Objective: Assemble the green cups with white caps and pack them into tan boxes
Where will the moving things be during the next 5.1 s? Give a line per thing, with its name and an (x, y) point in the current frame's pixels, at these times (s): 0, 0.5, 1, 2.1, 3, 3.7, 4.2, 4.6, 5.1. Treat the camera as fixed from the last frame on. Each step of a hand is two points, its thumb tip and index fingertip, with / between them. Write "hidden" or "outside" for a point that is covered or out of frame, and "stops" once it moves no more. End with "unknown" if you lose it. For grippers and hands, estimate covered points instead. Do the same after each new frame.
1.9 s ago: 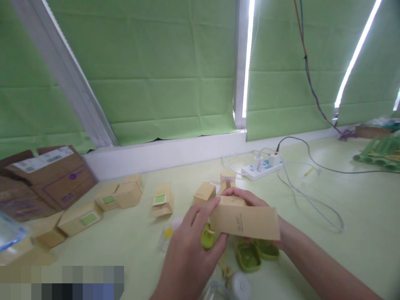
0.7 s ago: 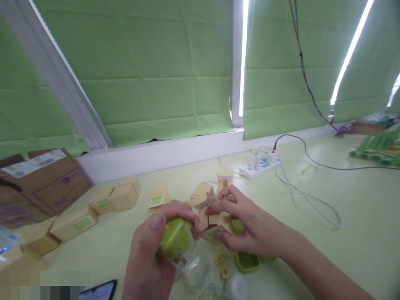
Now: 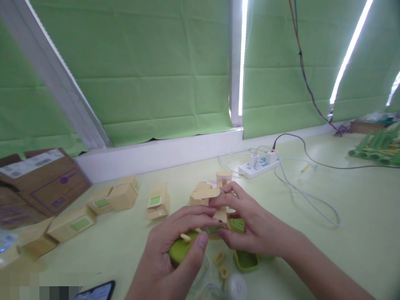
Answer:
tan box with green label: (214, 217) (211, 224) (214, 230) (208, 241) (213, 222) (210, 218) (208, 216) stops
green cup with white cap and yellow loop: (185, 250) (176, 240) (183, 232) (203, 218) (214, 217) (210, 212) (213, 216) stops
left hand: (206, 232)/(222, 230) (195, 218)/(203, 225) (191, 219)/(191, 210) (205, 223)/(201, 209) (203, 221)/(208, 223) (209, 214)/(205, 200) (213, 227)/(198, 198) (210, 224)/(197, 202) (210, 224)/(196, 198)
right hand: (223, 235)/(209, 213) (221, 243)/(214, 211) (214, 257)/(206, 221) (213, 268)/(203, 197) (216, 240)/(213, 195) (216, 234)/(208, 206) (217, 213)/(212, 215) (215, 216)/(209, 218) (211, 218)/(201, 208)

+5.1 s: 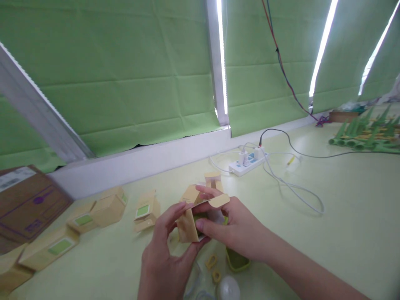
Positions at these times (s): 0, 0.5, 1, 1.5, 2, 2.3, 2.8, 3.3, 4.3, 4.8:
tan box with green label: (196, 222) (195, 221) (192, 222) (196, 222) (197, 224) (201, 224) (205, 228) (202, 224) (204, 225) (201, 221)
green cup with white cap and yellow loop: (200, 223) (199, 219) (192, 220) (195, 231) (197, 232) (199, 233) (202, 229) (205, 224) (206, 226) (207, 222)
left hand: (198, 231)/(182, 207) (193, 230)/(186, 211) (191, 231)/(182, 212) (196, 233)/(198, 230) (195, 237)/(189, 241) (200, 236)/(196, 229) (198, 239)/(195, 249) (198, 241)/(194, 230) (199, 239)/(197, 228) (203, 236)/(196, 210)
right hand: (197, 225)/(187, 216) (196, 216)/(187, 213) (192, 225)/(185, 233) (203, 225)/(188, 221) (203, 230)/(196, 234) (206, 228)/(194, 226) (201, 236)/(195, 198) (202, 232)/(190, 224) (205, 238)/(188, 228) (203, 237)/(186, 222)

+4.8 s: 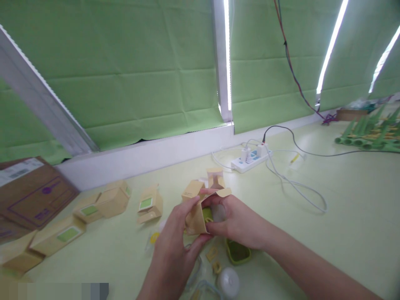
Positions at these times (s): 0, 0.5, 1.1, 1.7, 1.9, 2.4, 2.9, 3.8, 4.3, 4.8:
tan box with green label: (202, 214) (205, 215) (202, 221) (200, 214) (188, 207) (193, 212) (193, 208) (182, 209) (191, 218) (193, 220)
green cup with white cap and yellow loop: (208, 215) hidden hidden hidden (192, 207) (200, 211) (221, 198) (230, 231) (232, 239) (226, 233)
left hand: (204, 229)/(198, 203) (190, 226)/(195, 203) (192, 231)/(197, 207) (189, 228)/(193, 204) (189, 220)/(180, 198) (198, 223)/(190, 194) (192, 221)/(186, 198) (183, 217)/(176, 196) (196, 224)/(180, 191) (198, 225)/(189, 208)
right hand: (204, 229)/(188, 214) (201, 229)/(195, 195) (190, 233)/(186, 223) (200, 218)/(190, 208) (211, 200)/(207, 201) (205, 209)/(196, 203) (225, 182)/(222, 189) (212, 207)/(191, 206) (213, 218)/(190, 212) (211, 211)/(192, 202)

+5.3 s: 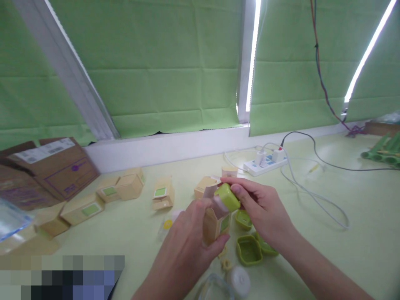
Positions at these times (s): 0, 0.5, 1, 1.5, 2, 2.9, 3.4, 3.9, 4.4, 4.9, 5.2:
tan box with green label: (216, 222) (221, 226) (209, 207) (226, 222) (222, 214) (214, 205) (220, 212) (217, 216) (221, 226) (220, 232) (220, 233)
green cup with white cap and yellow loop: (226, 199) (230, 206) (242, 191) (229, 205) (224, 219) (215, 205) hidden hidden hidden hidden hidden
left hand: (220, 233)/(216, 212) (226, 238)/(221, 216) (209, 219)/(202, 202) (223, 235)/(218, 216) (219, 227)/(219, 216) (216, 218)/(196, 197) (223, 227)/(221, 205) (214, 211)/(198, 186) (203, 201)/(208, 206) (205, 204)/(211, 210) (208, 207)/(213, 213)
right hand: (231, 184)/(220, 182) (228, 193)/(228, 198) (247, 174)/(246, 178) (234, 194)/(229, 194) (222, 208)/(218, 212) (231, 206)/(228, 191) (228, 206)/(219, 186) (222, 213)/(218, 201) (222, 214)/(221, 197) (220, 227)/(214, 203) (218, 227)/(212, 206)

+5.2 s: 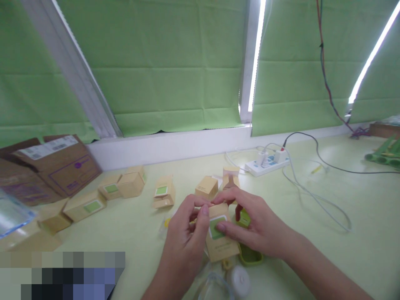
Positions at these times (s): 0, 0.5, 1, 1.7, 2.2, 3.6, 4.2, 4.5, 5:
tan box with green label: (221, 232) (222, 231) (222, 229) (218, 221) (216, 213) (230, 196) (255, 188) stops
left hand: (209, 206)/(214, 212) (203, 207)/(213, 210) (201, 205)/(213, 205) (210, 207)/(209, 198) (218, 215)/(209, 196) (200, 202)/(204, 196) (196, 206)/(202, 207) (194, 204)/(200, 211) (199, 271)/(211, 255)
right hand: (218, 226)/(213, 205) (221, 221)/(217, 204) (222, 214)/(217, 202) (222, 209)/(219, 200) (227, 198)/(226, 204) (233, 193)/(230, 181) (255, 188)/(248, 180) (237, 187)/(232, 191) (225, 245)/(217, 245)

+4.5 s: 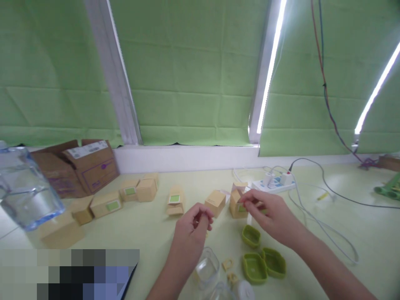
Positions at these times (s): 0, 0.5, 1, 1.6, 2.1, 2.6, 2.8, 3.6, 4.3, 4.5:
green square cup: (254, 267) (254, 267) (254, 267) (252, 245) (220, 219) (224, 227) (214, 216) (228, 221) (229, 224) (232, 224)
small yellow loop piece: (227, 264) (227, 264) (233, 219) (242, 183) (244, 205) (247, 235) hidden hidden hidden hidden
left hand: (208, 212)/(213, 220) (209, 276)/(220, 263) (219, 244)/(228, 238) (252, 261)/(263, 238) (224, 226)/(220, 207) (228, 241)/(228, 212) (220, 225)/(215, 203) (229, 235)/(226, 207) (235, 239)/(228, 212) (236, 240)/(231, 213)
right hand: (247, 202)/(241, 205) (233, 256)/(225, 255) (237, 221)/(233, 226) (242, 184)/(241, 185) (244, 213)/(238, 217) (238, 240)/(236, 244) (249, 268)/(269, 290) (240, 219)/(234, 217) (231, 230)/(229, 232) (233, 227)/(233, 234)

